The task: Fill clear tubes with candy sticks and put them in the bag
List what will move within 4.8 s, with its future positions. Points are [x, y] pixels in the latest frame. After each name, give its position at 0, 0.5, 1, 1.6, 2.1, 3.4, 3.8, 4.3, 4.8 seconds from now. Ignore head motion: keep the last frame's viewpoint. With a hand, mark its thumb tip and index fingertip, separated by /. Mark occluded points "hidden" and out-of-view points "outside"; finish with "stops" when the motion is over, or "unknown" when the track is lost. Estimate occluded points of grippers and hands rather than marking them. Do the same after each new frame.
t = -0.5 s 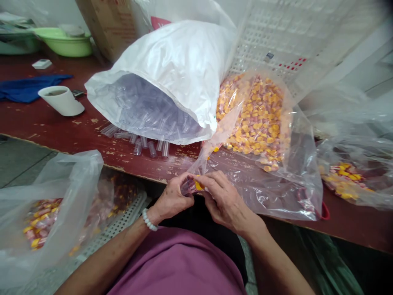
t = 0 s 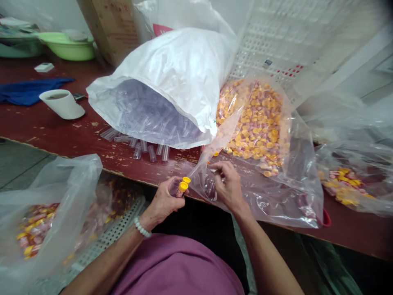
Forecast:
bunch of clear tubes: [179, 188] [179, 187] [188, 194] [184, 192] [184, 191] [187, 200] [167, 195] [23, 195] [43, 219]
left hand: [185, 201]/[188, 186] [183, 197]/[186, 183] [190, 204]/[196, 192] [187, 204]/[194, 189] [184, 200]/[191, 184] [188, 210]/[193, 198] [179, 217]/[179, 205] [60, 200]/[42, 205] [38, 203]/[31, 197]
right hand: [215, 175]/[206, 169] [217, 162]/[219, 160] [198, 197]/[193, 178] [205, 205]/[184, 191] [210, 153]/[209, 148] [200, 210]/[184, 191] [168, 215]/[168, 182] [153, 198]/[157, 168] [187, 175]/[185, 165]

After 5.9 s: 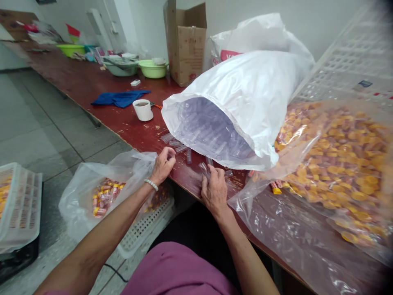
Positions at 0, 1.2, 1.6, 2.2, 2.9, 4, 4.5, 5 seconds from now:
bunch of clear tubes: [204, 170] [208, 175] [205, 183] [204, 181] [211, 199] [236, 219] [226, 207] [227, 207]
left hand: [174, 158]/[176, 154] [206, 177]/[206, 169] [209, 185]/[211, 177] [213, 192]/[217, 181] [222, 218]/[220, 195] [242, 239]/[248, 218] [237, 225]/[235, 204] [238, 223]/[235, 202]
right hand: [206, 177]/[208, 165] [221, 182]/[220, 174] [209, 188]/[209, 178] [212, 191]/[214, 169] [277, 203]/[273, 198] [273, 242]/[251, 217] [304, 192]/[316, 185] [282, 178]/[290, 176]

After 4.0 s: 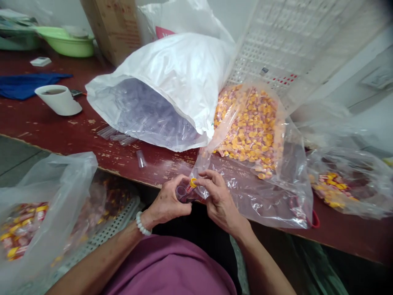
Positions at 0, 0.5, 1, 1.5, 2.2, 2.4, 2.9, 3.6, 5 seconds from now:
bunch of clear tubes: [185, 190] [177, 184] [178, 184] [183, 186] [186, 186] [186, 190] [182, 182] [190, 190] [191, 191]
left hand: [191, 204]/[195, 186] [187, 195]/[185, 179] [188, 193]/[186, 177] [191, 199]/[189, 182] [192, 202]/[193, 184] [190, 204]/[194, 187] [189, 193]/[189, 177] [195, 202]/[194, 192] [193, 202]/[198, 191]
right hand: [212, 196]/[192, 184] [236, 155]/[243, 148] [222, 148]/[228, 146] [232, 154]/[233, 156] [203, 189]/[195, 182] [200, 200]/[186, 194] [212, 173]/[209, 167] [189, 196]/[188, 185] [199, 201]/[189, 188]

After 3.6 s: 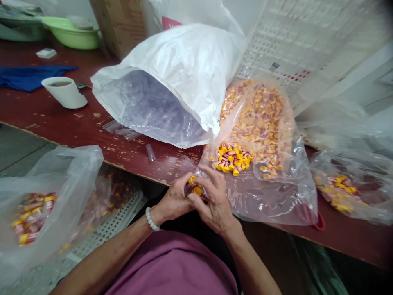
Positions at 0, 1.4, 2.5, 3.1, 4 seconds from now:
bunch of clear tubes: [193, 188] [195, 188] [155, 199] [149, 204] [20, 216]
left hand: [198, 200]/[197, 190] [196, 200]/[201, 189] [164, 205]/[166, 195] [156, 204]/[160, 195] [36, 207]/[25, 201]
right hand: [193, 194]/[192, 183] [203, 200]/[193, 186] [144, 221]/[158, 174] [146, 221]/[145, 185] [141, 165]/[145, 154]

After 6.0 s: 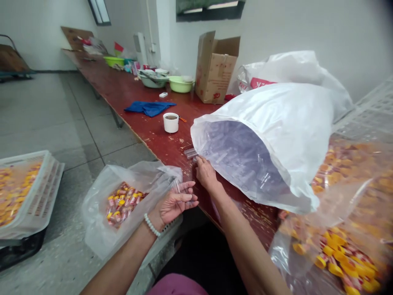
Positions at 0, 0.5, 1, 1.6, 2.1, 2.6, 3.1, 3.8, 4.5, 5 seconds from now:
bunch of clear tubes: [179, 190] [192, 184] [188, 189] [176, 186] [192, 192] [200, 199] [232, 228] [264, 259] outside [271, 272]
striped candy stick with yellow cap: hidden hidden hidden hidden hidden hidden hidden [341, 283] [307, 280] [283, 277]
left hand: [193, 197]/[194, 184] [200, 189]/[199, 184] [196, 190]/[195, 184] [185, 189]/[181, 183] [201, 199]/[194, 181] [211, 213]/[210, 199] [245, 249]/[239, 225] [279, 288]/[280, 262] outside [276, 289]/[285, 273]
right hand: [200, 167]/[195, 158] [205, 180]/[204, 172] [200, 177]/[194, 170] [190, 177]/[189, 172] [198, 198]/[199, 192] [210, 209]/[201, 203] [305, 271]/[295, 255] outside/[336, 275] [322, 271]/[320, 258] [360, 291]/[358, 286]

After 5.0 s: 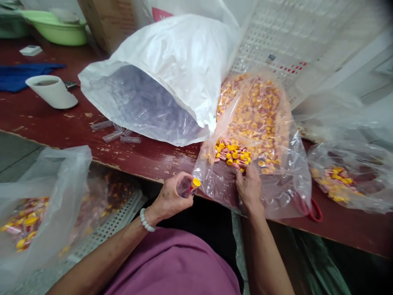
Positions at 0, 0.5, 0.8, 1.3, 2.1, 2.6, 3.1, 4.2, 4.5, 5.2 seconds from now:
bunch of clear tubes: [187, 187] [193, 189] [200, 196] [191, 187] [199, 206] [184, 186] [187, 189] [195, 193] [195, 195] [205, 210]
striped candy stick with yellow cap: [194, 185] [200, 191] hidden hidden hidden hidden hidden hidden hidden hidden
left hand: [190, 194]/[195, 182] [193, 197]/[200, 187] [196, 204]/[204, 194] [196, 202]/[197, 187] [196, 210]/[204, 208] [191, 202]/[193, 185] [194, 204]/[196, 188] [191, 202]/[201, 191] [194, 205]/[202, 194] [201, 217]/[208, 211]
right hand: [237, 168]/[238, 166] [217, 178]/[212, 166] [214, 165]/[212, 156] [233, 162]/[235, 159] [200, 166]/[203, 155] [242, 163]/[240, 161] [254, 167]/[251, 163] [218, 185]/[211, 181] [217, 189]/[209, 189] [206, 165]/[207, 156]

